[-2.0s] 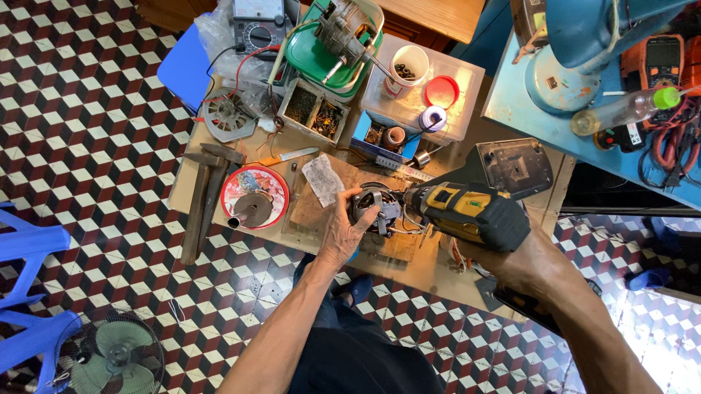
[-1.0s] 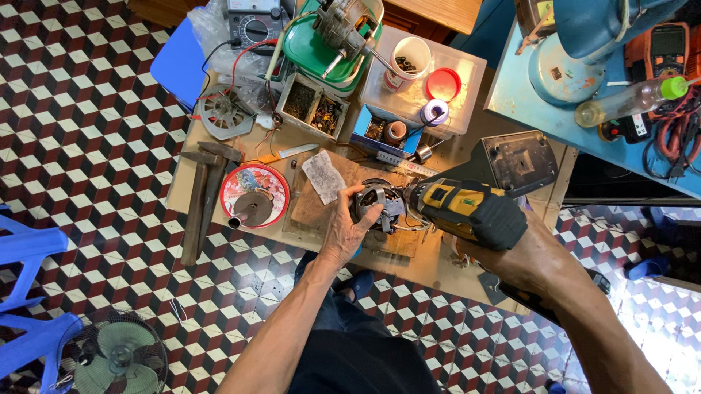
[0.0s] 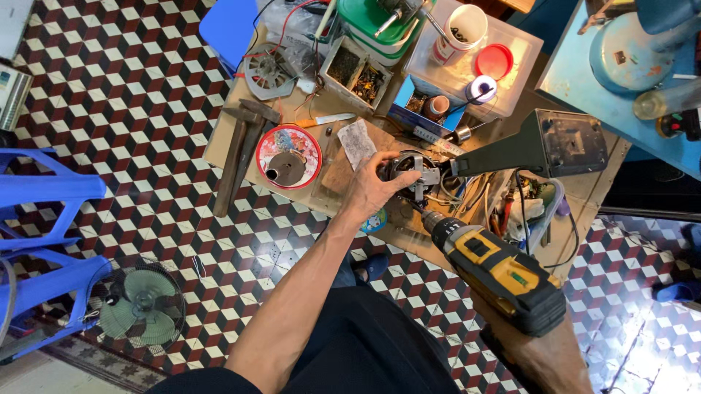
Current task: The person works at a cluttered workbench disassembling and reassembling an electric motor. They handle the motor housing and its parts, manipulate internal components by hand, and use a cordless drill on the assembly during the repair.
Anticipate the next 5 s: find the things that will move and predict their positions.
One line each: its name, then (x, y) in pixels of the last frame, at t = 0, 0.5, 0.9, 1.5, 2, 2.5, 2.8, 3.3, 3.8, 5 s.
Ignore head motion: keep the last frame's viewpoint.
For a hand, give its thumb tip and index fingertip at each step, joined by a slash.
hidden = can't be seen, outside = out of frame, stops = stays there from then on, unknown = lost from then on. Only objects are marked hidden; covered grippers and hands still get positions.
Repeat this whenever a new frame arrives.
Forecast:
yellow and black cordless drill: (495, 268) (482, 259) (486, 262) (492, 267) (485, 259) (478, 238) (482, 233) (476, 234) (477, 231) (471, 229)
left hand: (416, 178)/(396, 159) (414, 176)/(398, 163) (413, 177)/(403, 175) (414, 176)/(404, 173) (413, 175)/(404, 175) (415, 176)/(396, 175) (417, 176)/(396, 172) stops
right hand: (477, 297)/(482, 281) (457, 286)/(466, 269) (460, 291)/(470, 272) (462, 293)/(471, 280) (460, 289)/(469, 274) (468, 273)/(476, 259) (466, 266)/(476, 248) (466, 267)/(475, 243) (471, 265)/(476, 231) (470, 267)/(464, 203)

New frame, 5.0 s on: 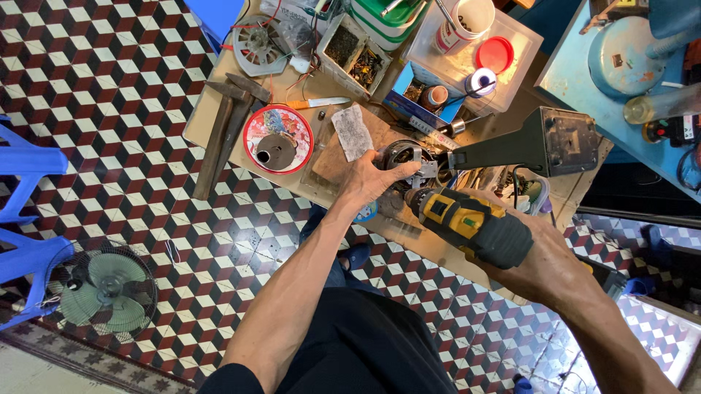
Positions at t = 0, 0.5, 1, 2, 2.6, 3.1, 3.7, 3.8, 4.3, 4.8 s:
yellow and black cordless drill: (468, 222) (468, 226) (467, 226) (460, 231) (470, 275) (665, 343) (568, 199) (559, 195) (589, 157) (589, 157)
electric fan motor with dark stand: (416, 167) (416, 168) (417, 168) (417, 168) (417, 177) (407, 182) (339, 186) (346, 183) (402, 168) (421, 168)
round metal motor end cover: (399, 151) (399, 151) (399, 151) (400, 151) (405, 158) (400, 163) (346, 167) (354, 165) (399, 150) (406, 151)
left hand: (413, 171)/(384, 160) (414, 171)/(388, 163) (414, 170)/(389, 166) (416, 171)/(391, 168) (412, 174)/(391, 174) (399, 183)/(378, 177) (328, 184)/(304, 183) (339, 182)/(313, 180) (397, 167)/(375, 161) (417, 175)/(394, 168)
right hand: (466, 260)/(462, 196) (470, 260)/(464, 199) (468, 259)/(463, 194) (454, 264)/(452, 194) (480, 313)/(485, 239) (621, 327)/(617, 318) (560, 173)/(548, 170) (551, 167)/(541, 163) (551, 220)/(548, 218) (436, 178)/(447, 181)

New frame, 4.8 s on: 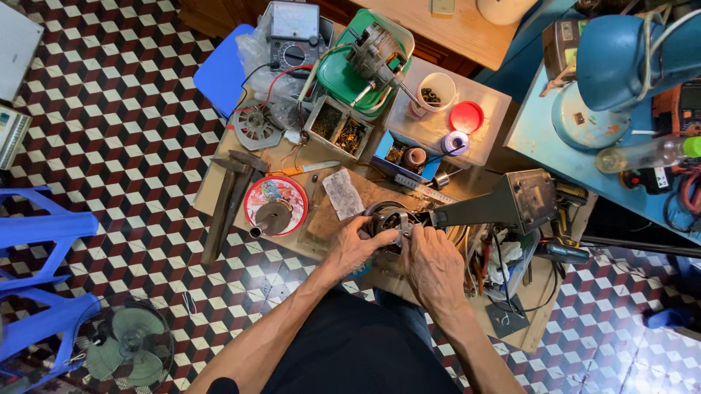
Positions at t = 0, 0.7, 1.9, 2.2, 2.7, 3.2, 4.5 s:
electric fan motor with dark stand: (396, 229) (410, 228) (436, 223) (436, 226) (435, 219) (473, 206) (491, 257)
round metal motor end cover: (383, 211) (376, 217) (401, 210) (401, 210) (384, 215) (440, 251) (440, 251)
left hand: (393, 236)/(376, 226) (409, 239)/(383, 223) (384, 218)/(368, 215) (385, 215)/(371, 207) (367, 218)/(357, 211) (402, 168)/(414, 159) (489, 174)/(484, 172)
right hand: (408, 240)/(419, 243) (425, 230)/(429, 240) (455, 224)/(458, 231) (426, 255)/(448, 201) (440, 248)/(446, 189) (462, 242)/(499, 187) (477, 288)/(523, 242)

